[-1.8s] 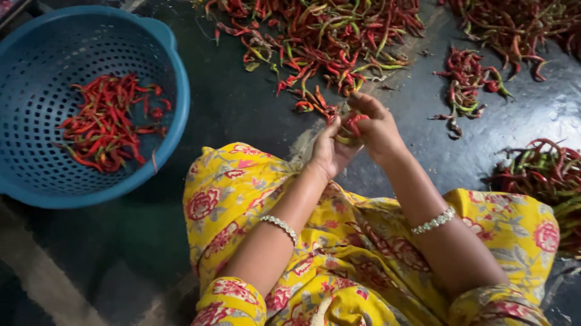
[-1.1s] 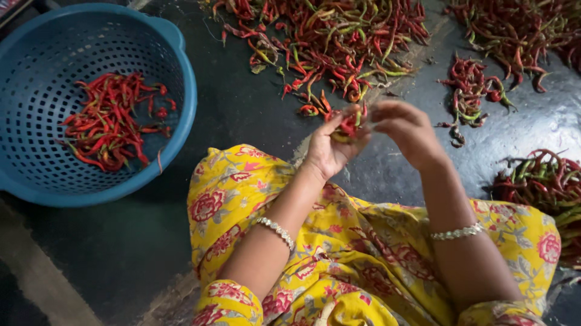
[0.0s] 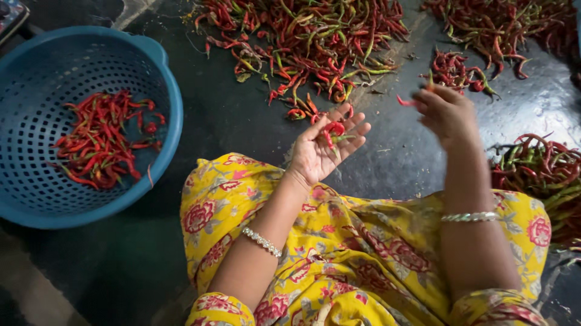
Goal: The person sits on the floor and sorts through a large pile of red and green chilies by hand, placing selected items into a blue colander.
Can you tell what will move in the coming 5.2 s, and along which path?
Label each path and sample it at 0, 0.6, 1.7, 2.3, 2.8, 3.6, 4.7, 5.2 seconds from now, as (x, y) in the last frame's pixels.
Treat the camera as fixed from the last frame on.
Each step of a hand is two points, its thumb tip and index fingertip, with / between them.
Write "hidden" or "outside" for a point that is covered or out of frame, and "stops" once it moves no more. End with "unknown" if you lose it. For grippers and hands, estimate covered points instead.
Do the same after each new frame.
small handful of red and yellowish chilies: (332, 132) (332, 133) (278, 83) hidden hidden hidden hidden hidden
small curved red chili: hidden hidden hidden hidden hidden (329, 153) (250, 113) (254, 115)
left hand: (324, 114)/(348, 106) (311, 111)/(341, 106) (225, 91)/(259, 67) (224, 90)/(264, 74) (232, 91)/(267, 82) (245, 94)/(274, 90) (231, 106)/(251, 101) (234, 108)/(258, 104)
right hand: (426, 94)/(425, 87) (351, 130)/(350, 121) (435, 116)/(429, 111) (348, 132)/(333, 125) (402, 101)/(403, 86) (407, 95)/(405, 92) (368, 113)/(372, 95) (383, 76)/(378, 73)

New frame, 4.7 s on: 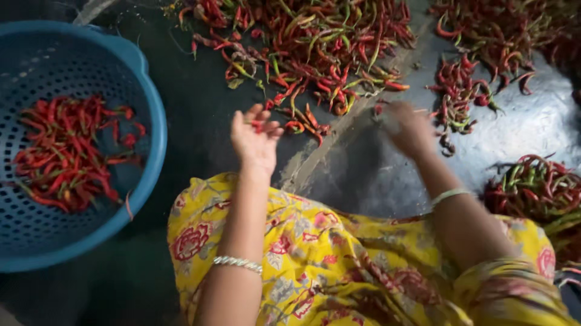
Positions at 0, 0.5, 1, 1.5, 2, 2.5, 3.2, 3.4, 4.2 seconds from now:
bunch of green and red chilies: hidden hidden hidden hidden hidden (377, 88) (365, 112) (378, 120) (369, 108)
left hand: (237, 114)/(259, 110) (241, 116)/(266, 112) (241, 114)/(267, 110) (240, 114)/(268, 110) (260, 117)/(266, 111) (269, 119)/(272, 114) stops
right hand: (383, 128)/(389, 109) (402, 89)/(397, 85) (396, 62)/(390, 59) (376, 114)/(376, 109) (383, 108)/(390, 95) (383, 77)/(385, 77) (370, 117)/(379, 116) (376, 120)/(383, 125) (370, 107)/(375, 99)

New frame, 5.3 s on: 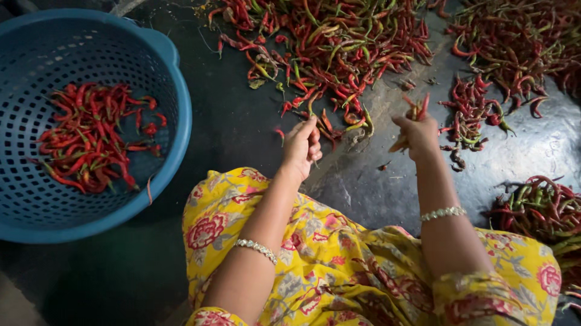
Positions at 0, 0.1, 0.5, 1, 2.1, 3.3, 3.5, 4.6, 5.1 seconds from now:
bunch of green and red chilies: (413, 120) (401, 118) (405, 121) (372, 126) (444, 127) (496, 138) (549, 134) (561, 215) hidden
left hand: (312, 118)/(310, 132) (316, 116)/(311, 131) (285, 132)/(283, 128) (315, 120)/(316, 119) (322, 119)/(349, 119) (466, 133)/(484, 140) (485, 108)/(501, 118) (390, 163)/(393, 154) (361, 149)/(337, 121)
right hand: (394, 116)/(399, 115) (387, 119)/(394, 116) (396, 114)/(396, 118) (370, 131)/(372, 117) (446, 124)/(437, 120) (497, 132)/(491, 124) (560, 126)/(557, 121) (552, 179)/(557, 200) (354, 162)/(345, 148)

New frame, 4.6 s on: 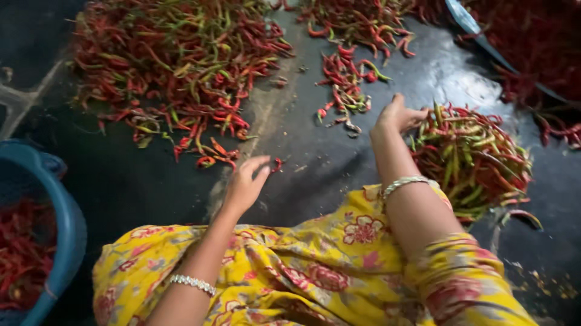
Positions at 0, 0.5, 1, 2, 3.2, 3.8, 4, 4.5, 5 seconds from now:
small pile of shriveled red chilies: (346, 84) (346, 84) (324, 49) (325, 54) (325, 54) (325, 54) hidden hidden hidden
heap of green and red chilies: (470, 161) (470, 161) (470, 161) (470, 161) (424, 154) (404, 148) stops
shriveled pale chili scrap: hidden (315, 127) (315, 127) (315, 127) (315, 127) (332, 95) (291, 62) hidden hidden
left hand: (265, 169)/(267, 160) (232, 174)/(198, 165) (246, 176)/(209, 162) (243, 166)/(208, 153) (246, 164)/(212, 150) (246, 164)/(211, 149) (243, 170)/(207, 155) (198, 181)/(163, 185) (255, 215)/(260, 215)
right hand: (409, 99)/(427, 112) (233, 188)/(221, 180) (308, 54)/(299, 47) (357, 101)/(340, 97) (425, 121)/(429, 119) (358, 110)/(356, 112) (314, 80)/(302, 74) (203, 125)/(184, 120) (198, 114)/(170, 99)

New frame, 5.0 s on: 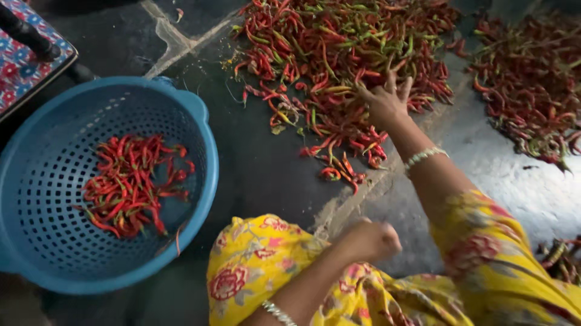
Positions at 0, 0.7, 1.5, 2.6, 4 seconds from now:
clump of mostly red chilies: (374, 98) (395, 156) (395, 156) (367, 154) (382, 163)
left hand: (397, 248)/(394, 248) (456, 289)/(439, 274) (436, 273)/(404, 253) (351, 183)/(349, 175) (353, 181)/(350, 173)
right hand: (374, 114)/(358, 86) (481, 183)/(465, 157) (455, 200)/(448, 177) (392, 153)/(378, 131) (426, 186)/(423, 176)

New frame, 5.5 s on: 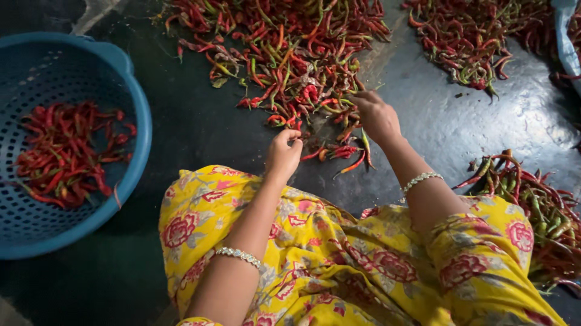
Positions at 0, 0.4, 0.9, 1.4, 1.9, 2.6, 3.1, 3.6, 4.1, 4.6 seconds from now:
left hand: (299, 138)/(298, 133) (302, 140)/(300, 135) (302, 143)/(301, 136) (294, 145)/(298, 140) (297, 144)/(303, 139) (338, 147)/(343, 140) (334, 146)/(339, 139) (344, 152)/(344, 145) stops
right hand: (359, 108)/(351, 98) (403, 109)/(400, 105) (445, 101)/(438, 110) (394, 113)/(399, 93) (362, 115)/(368, 106) (372, 121)/(364, 118) (517, 177)/(525, 176) (445, 146)/(446, 129) (359, 148)/(356, 142) (356, 152)/(357, 144)

